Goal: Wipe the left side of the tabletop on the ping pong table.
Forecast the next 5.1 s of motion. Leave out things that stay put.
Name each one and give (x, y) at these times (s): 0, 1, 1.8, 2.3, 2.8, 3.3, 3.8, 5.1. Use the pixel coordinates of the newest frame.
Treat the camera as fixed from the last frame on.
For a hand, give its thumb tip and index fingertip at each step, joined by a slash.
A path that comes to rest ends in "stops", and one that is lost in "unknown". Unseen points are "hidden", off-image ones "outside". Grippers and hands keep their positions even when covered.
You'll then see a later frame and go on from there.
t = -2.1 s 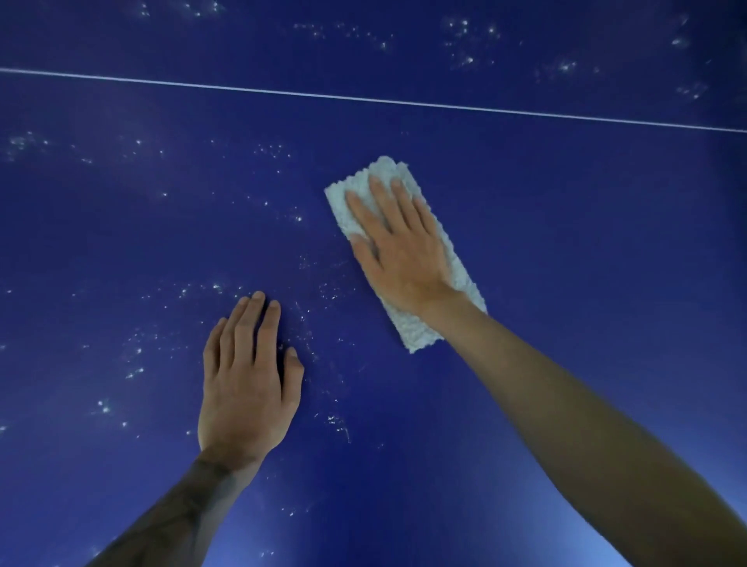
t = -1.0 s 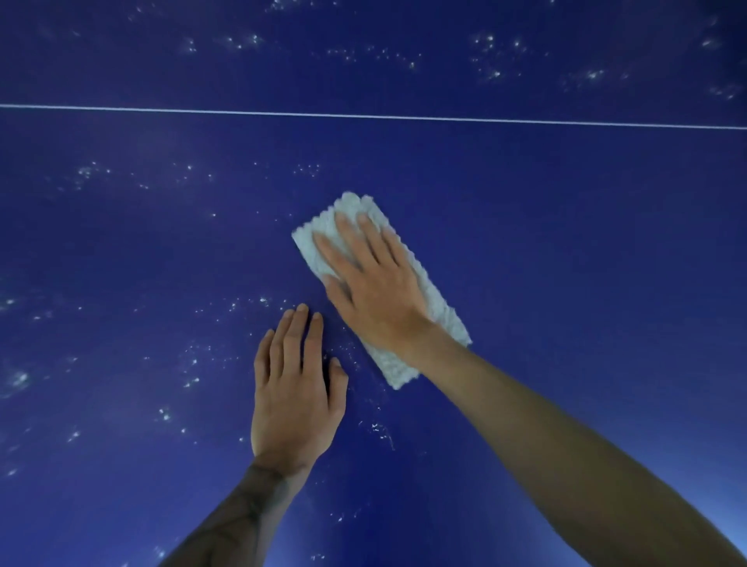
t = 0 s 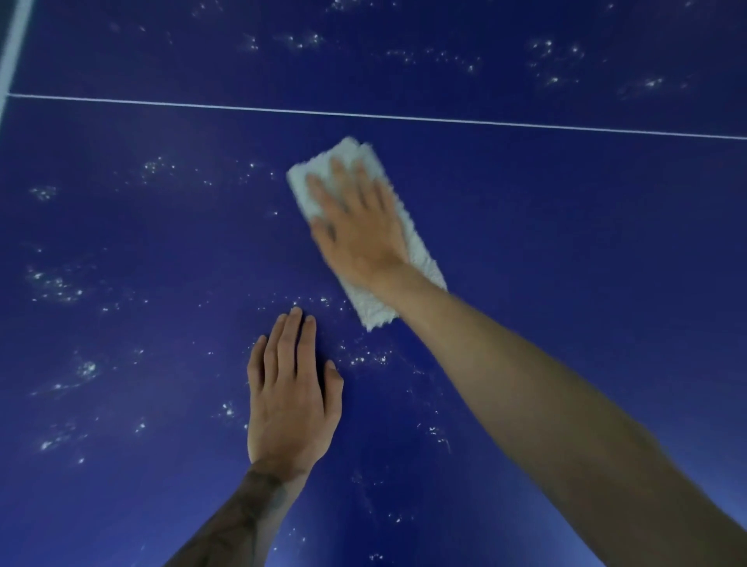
light gray cleaning cloth: (365, 231) (434, 298) (447, 396) (407, 428) (373, 436) (394, 427) (386, 465) outside
left hand: (319, 361)/(299, 321) (319, 363)/(298, 323) (313, 365)/(300, 325) (296, 452)/(275, 407) (293, 448)/(275, 404) (293, 452)/(276, 406) (263, 522)/(253, 467) outside/(227, 519)
right hand: (319, 214)/(317, 169) (395, 263)/(408, 220) (401, 371)/(397, 322) (356, 414)/(344, 362) (321, 419)/(315, 366) (350, 397)/(358, 345) (342, 430)/(352, 376) outside/(338, 514)

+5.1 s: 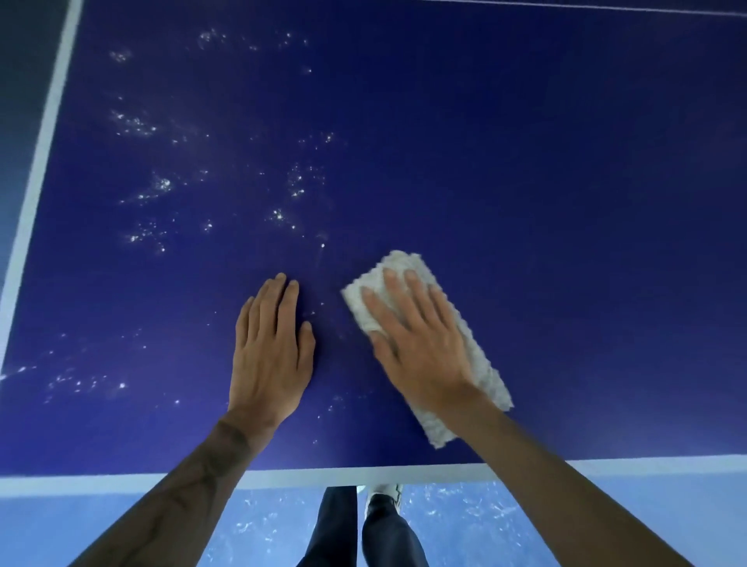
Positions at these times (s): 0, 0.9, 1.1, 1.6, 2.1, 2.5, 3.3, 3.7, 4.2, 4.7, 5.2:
light gray cleaning cloth: (426, 346) (452, 348) (421, 404) (531, 282) (421, 343) (394, 383) (285, 363) (236, 346) (251, 277) (272, 212) (327, 152)
left hand: (296, 321)/(283, 286) (294, 351)/(285, 314) (296, 350)/(285, 314) (296, 350)/(286, 313) (295, 351)/(283, 315) (292, 349)/(284, 313) (143, 307)/(150, 272) (146, 308)/(152, 272) (151, 297)/(159, 269) (180, 207)/(176, 181) (196, 170)/(191, 146)
right hand: (380, 330)/(372, 286) (414, 314)/(429, 271) (377, 385)/(371, 338) (498, 249)/(510, 213) (381, 322)/(376, 276) (359, 341)/(382, 300) (258, 326)/(278, 284) (202, 314)/(215, 271) (213, 248)/(225, 207) (233, 182)/(247, 143) (293, 119)/(313, 88)

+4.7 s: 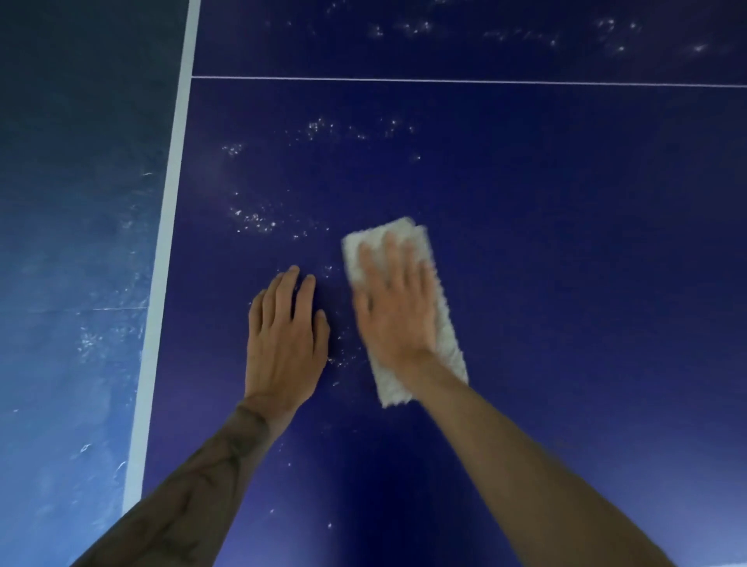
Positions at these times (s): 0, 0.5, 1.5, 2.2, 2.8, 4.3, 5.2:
light gray cleaning cloth: (404, 311) (447, 242) (442, 164) (387, 136) (356, 150) (389, 229) (358, 323)
left hand: (312, 312)/(301, 282) (323, 271)/(309, 242) (320, 274)/(308, 244) (321, 276)/(310, 246) (322, 275)/(312, 245) (260, 312)/(243, 282) (259, 313)/(250, 287)
right hand: (364, 282)/(373, 240) (413, 212)/(428, 178) (406, 139)/(410, 108) (347, 112)/(352, 81) (315, 129)/(319, 95) (350, 209)/(348, 173) (312, 305)/(306, 265)

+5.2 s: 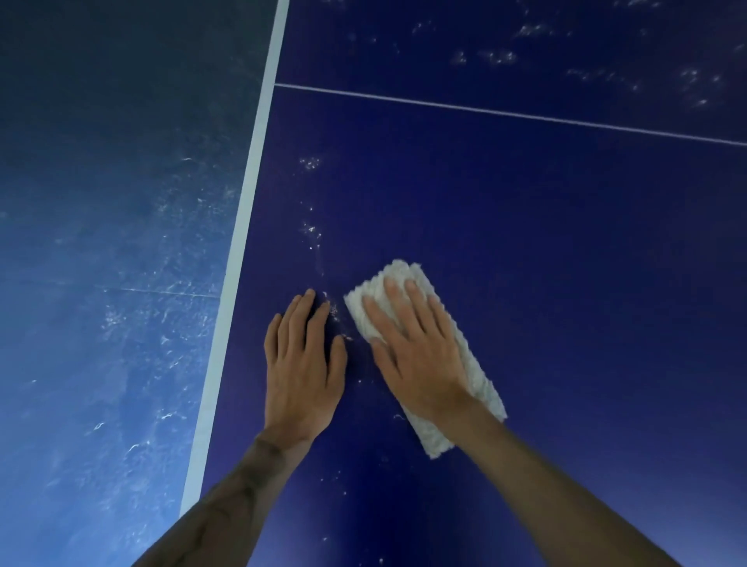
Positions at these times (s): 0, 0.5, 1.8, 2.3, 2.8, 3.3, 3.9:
light gray cleaning cloth: (425, 357) (395, 387) (475, 486) (419, 527) (397, 518) (400, 540) (446, 548)
left hand: (330, 336)/(319, 306) (299, 398)/(284, 356) (292, 401)/(286, 357) (271, 501)/(268, 451) stops
right hand: (380, 333)/(376, 291) (351, 363)/(349, 318) (437, 444)/(441, 396) (372, 499)/(368, 445) (348, 495)/(348, 439) (355, 507)/(360, 452) (396, 531)/(388, 475)

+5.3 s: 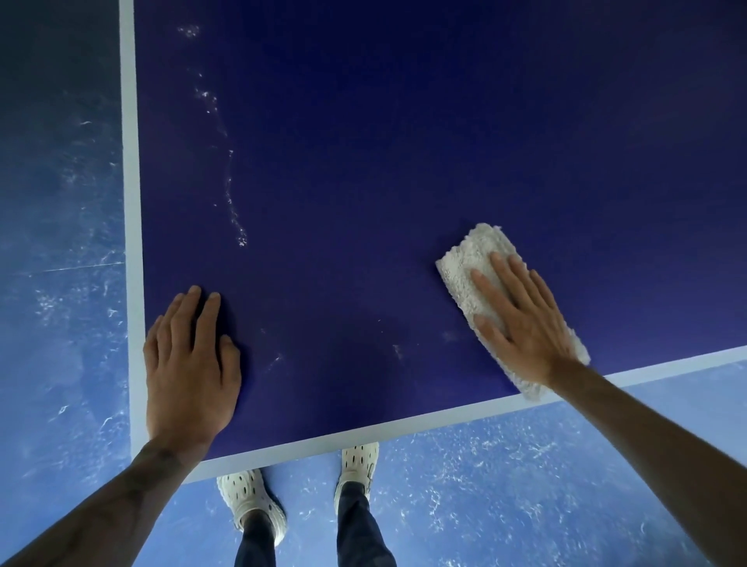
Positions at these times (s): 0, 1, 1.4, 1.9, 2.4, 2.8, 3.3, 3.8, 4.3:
light gray cleaning cloth: (511, 310) (306, 354) (314, 374) (220, 409) (193, 335) (196, 203) (205, 163) (200, 122) (190, 82)
left hand: (218, 337)/(206, 300) (211, 339)/(203, 300) (190, 337)/(199, 300) (155, 304)/(176, 277) (143, 216)/(169, 211) (133, 129)/(156, 120) (136, 77)/(155, 67) (119, 10)/(142, 0) outside
right hand: (480, 309)/(479, 264) (266, 350)/(281, 301) (282, 349)/(319, 310) (195, 385)/(244, 356) (190, 301)/(243, 291) (181, 173)/(226, 156) (202, 129)/(249, 129) (206, 87)/(252, 96) (200, 53)/(244, 64)

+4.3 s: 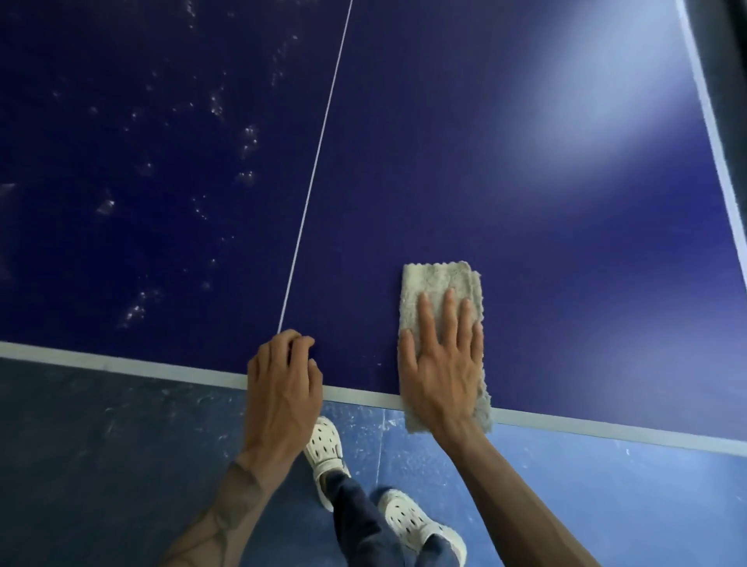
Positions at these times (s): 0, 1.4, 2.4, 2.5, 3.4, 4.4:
light gray cleaning cloth: (445, 347) (141, 320) (128, 269) (99, 292) (99, 275) (74, 269)
left hand: (306, 368)/(305, 348) (7, 279)/(38, 251) (62, 220)/(101, 207) (63, 219)/(103, 207) (61, 214)/(103, 209) (52, 186)/(98, 185)
right hand: (410, 332)/(430, 293) (119, 299)/(166, 275) (130, 238)/(172, 237) (105, 260)/(147, 260) (111, 242)/(150, 252) (104, 241)/(132, 265)

